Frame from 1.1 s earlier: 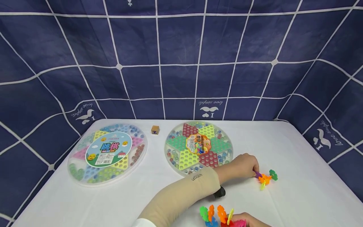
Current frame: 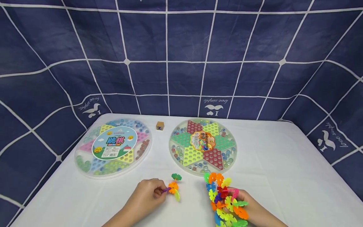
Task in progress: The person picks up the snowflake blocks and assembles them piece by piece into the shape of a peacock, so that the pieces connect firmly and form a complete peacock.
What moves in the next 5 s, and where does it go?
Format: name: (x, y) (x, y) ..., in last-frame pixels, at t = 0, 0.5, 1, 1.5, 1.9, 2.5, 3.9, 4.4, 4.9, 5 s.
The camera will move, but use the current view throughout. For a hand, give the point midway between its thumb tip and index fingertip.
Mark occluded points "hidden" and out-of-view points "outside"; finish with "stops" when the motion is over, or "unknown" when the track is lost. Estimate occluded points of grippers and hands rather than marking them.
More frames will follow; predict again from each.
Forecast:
large multicolored snowflake block assembly: (225, 201) (222, 201) (216, 200) (210, 198) (209, 197) (208, 198) (207, 197) (203, 199) (207, 199) (208, 199)
small orange, purple and green snowflake block cluster: (174, 187) (179, 193) (182, 193) (190, 198) (189, 198) (189, 200) (189, 198) (187, 197) (190, 194) (192, 194)
left hand: (164, 197) (166, 192) (177, 192) (186, 199) (186, 201) (187, 202) (187, 200) (185, 197) (180, 190) (184, 197)
right hand: (222, 202) (215, 197) unknown

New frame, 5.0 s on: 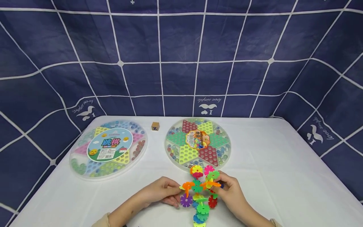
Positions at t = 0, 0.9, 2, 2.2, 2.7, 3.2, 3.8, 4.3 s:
large multicolored snowflake block assembly: (204, 194) (212, 193) (208, 190) (207, 189) (207, 189) (198, 187) (186, 184) (189, 185)
small orange, purple and green snowflake block cluster: (188, 190) (197, 196) (188, 192) (188, 190) (186, 192) (184, 205) (182, 206) (189, 207)
left hand: (181, 194) (196, 199) (197, 194) (197, 194) (197, 194) (189, 193) (180, 189) unknown
right hand: (207, 187) (212, 187) (208, 186) (207, 184) (205, 188) (202, 188) (198, 192) (198, 193)

